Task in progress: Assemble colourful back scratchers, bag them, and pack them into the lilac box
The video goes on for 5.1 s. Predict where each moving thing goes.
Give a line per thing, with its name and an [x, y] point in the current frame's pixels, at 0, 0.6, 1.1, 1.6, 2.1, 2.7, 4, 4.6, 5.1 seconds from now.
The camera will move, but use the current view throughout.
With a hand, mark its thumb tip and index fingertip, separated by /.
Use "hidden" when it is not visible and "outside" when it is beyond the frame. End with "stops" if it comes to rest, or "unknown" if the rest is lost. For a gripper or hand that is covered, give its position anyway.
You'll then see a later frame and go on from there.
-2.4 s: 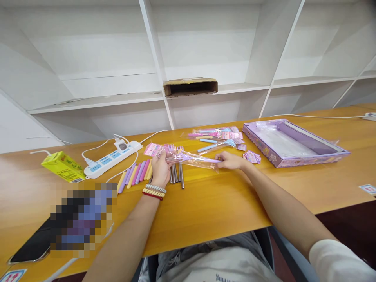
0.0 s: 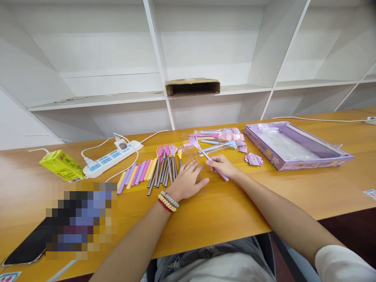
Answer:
clear plastic bag with pink header: [192, 158] [191, 170] stops
telescopic back scratcher with lilac claw: [208, 158] [193, 173] [206, 164] [205, 144] [216, 144] [206, 147] [210, 147] [195, 161] [203, 145]
lilac handle grip: [221, 173] [191, 195] [195, 172] [156, 154] [142, 156] [162, 157] [136, 160] [182, 165] [143, 158]
left hand: [207, 180]/[205, 167] [197, 163]/[198, 174] [203, 170]/[203, 175] [160, 157]/[162, 154] [148, 154]/[148, 154] [158, 150]/[156, 160] [129, 155]/[132, 165] [180, 158]/[175, 170] [141, 153]/[141, 162]
right hand: [206, 162]/[211, 170] [201, 175]/[207, 182] [214, 149]/[211, 157] [263, 123]/[257, 132] unknown

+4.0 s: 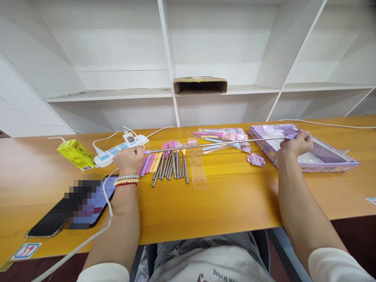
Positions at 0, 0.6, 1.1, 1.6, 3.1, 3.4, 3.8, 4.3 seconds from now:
telescopic back scratcher with lilac claw: [214, 144] [199, 157] [207, 142] [209, 146] [212, 155] [224, 158] [225, 160] [209, 156]
lilac handle grip: [143, 153] [186, 160] [149, 151] [141, 154] [204, 164] [229, 173] [227, 174] [200, 162]
left hand: [137, 147]/[139, 157] [184, 153]/[179, 164] [148, 146]/[147, 155] [137, 146]/[138, 154] [206, 171]/[210, 159] [210, 179]/[210, 169] [210, 186]/[208, 173] [201, 164]/[201, 160]
right hand: [309, 132]/[299, 132] [211, 152]/[211, 151] [274, 126]/[270, 131] [287, 135]/[282, 135] [215, 148]/[213, 152] [220, 143]/[218, 150] [221, 143]/[219, 152] [208, 157]/[207, 156]

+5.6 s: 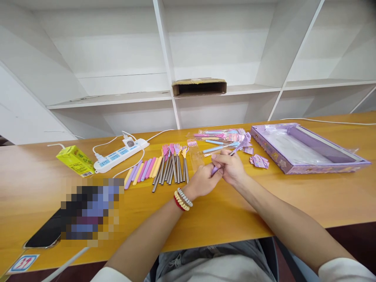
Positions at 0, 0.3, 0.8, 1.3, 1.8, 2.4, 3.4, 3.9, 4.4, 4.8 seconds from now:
telescopic back scratcher with lilac claw: [226, 158] [223, 159] [224, 147] [241, 152] [261, 130] [260, 130] [266, 127] [273, 119] [275, 114] [276, 115]
lilac handle grip: [214, 170] [210, 169] [185, 159] [158, 166] [193, 151] [207, 158] [211, 162] stops
left hand: [222, 171]/[218, 177] [222, 174]/[214, 175] [190, 157]/[182, 167] [165, 165]/[158, 170] [200, 150]/[192, 156] [209, 159]/[207, 159] [215, 169]/[213, 166] [221, 166]/[212, 161] [222, 164]/[210, 165] [221, 167]/[213, 163]
right hand: [213, 157]/[230, 163] [213, 160]/[225, 164] [274, 121]/[268, 136] [326, 129]/[331, 132] [230, 131]/[226, 138] [219, 139]/[222, 152] [221, 142]/[225, 155] [218, 141]/[228, 150] stops

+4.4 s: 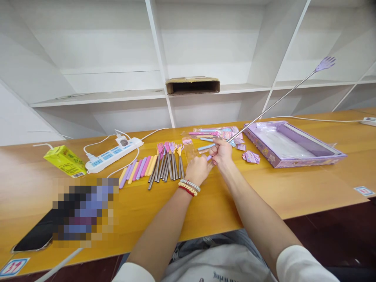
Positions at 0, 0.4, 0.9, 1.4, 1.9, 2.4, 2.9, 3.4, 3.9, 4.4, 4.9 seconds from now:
telescopic back scratcher with lilac claw: [264, 112] [265, 113] [261, 114] [261, 118] [256, 119] [254, 120] [262, 119] [285, 129] [266, 119] [240, 142] [210, 151]
lilac handle grip: [208, 158] [208, 159] [205, 161] [207, 161] [205, 162] [204, 163] [204, 164] [185, 156] [185, 172] [159, 166] [136, 161]
left hand: [217, 161]/[205, 162] [215, 164]/[208, 160] [214, 164]/[208, 160] [218, 161]/[207, 164] [219, 163]/[208, 172] [216, 166]/[206, 165] [223, 168]/[206, 170] [198, 156]/[186, 163] [198, 172]/[193, 170] [174, 167]/[169, 171] [147, 158]/[142, 163]
right hand: [213, 140]/[223, 145] [213, 141]/[223, 147] [210, 141]/[220, 148] [215, 141]/[224, 146] [218, 138]/[225, 145] [215, 141]/[223, 149] [230, 133]/[234, 144] [275, 121]/[277, 132] [219, 141]/[221, 153] [255, 132]/[253, 131] [281, 135]/[279, 135]

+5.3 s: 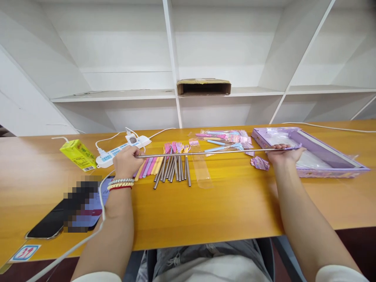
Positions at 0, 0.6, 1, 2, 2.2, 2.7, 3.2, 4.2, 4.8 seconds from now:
telescopic back scratcher with lilac claw: [214, 153] [217, 153] [212, 155] [205, 163] [209, 160] [213, 161] [231, 154] [220, 163] [219, 164]
lilac handle grip: hidden hidden hidden [163, 179] hidden hidden hidden [200, 173] [203, 169]
left hand: [142, 154]/[137, 158] [145, 155]/[142, 161] [181, 161]/[176, 167] [192, 167]/[188, 173] [199, 168]/[191, 172] [204, 172]/[196, 176] unknown
right hand: [305, 147]/[291, 148] [309, 143]/[294, 143] [244, 141]/[238, 140] [215, 154]/[211, 162] [221, 150]/[218, 155] [220, 153]/[219, 157] [228, 148]/[225, 151] [220, 166]/[223, 167] [208, 176]/[209, 176]

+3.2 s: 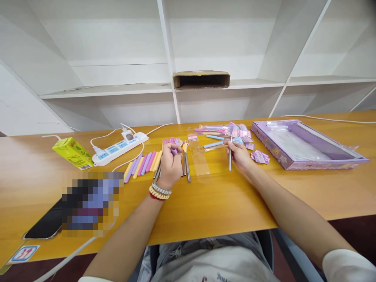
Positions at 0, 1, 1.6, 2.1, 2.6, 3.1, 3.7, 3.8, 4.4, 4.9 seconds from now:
telescopic back scratcher with lilac claw: [230, 149] [220, 157] [219, 159] [220, 160] [221, 160] [221, 160] [221, 159] [221, 159] [217, 172] [209, 158]
lilac handle grip: hidden [200, 169] [203, 165] [197, 158] [146, 153] [147, 155] [143, 162] stops
right hand: [227, 142]/[225, 146] [220, 161]/[222, 162] [208, 171]/[209, 171] [207, 170]/[208, 171] [214, 159]/[215, 161] [215, 160]/[216, 162] [219, 161]/[221, 160] [219, 161]/[221, 162] [212, 169]/[212, 175] [211, 164]/[211, 167]

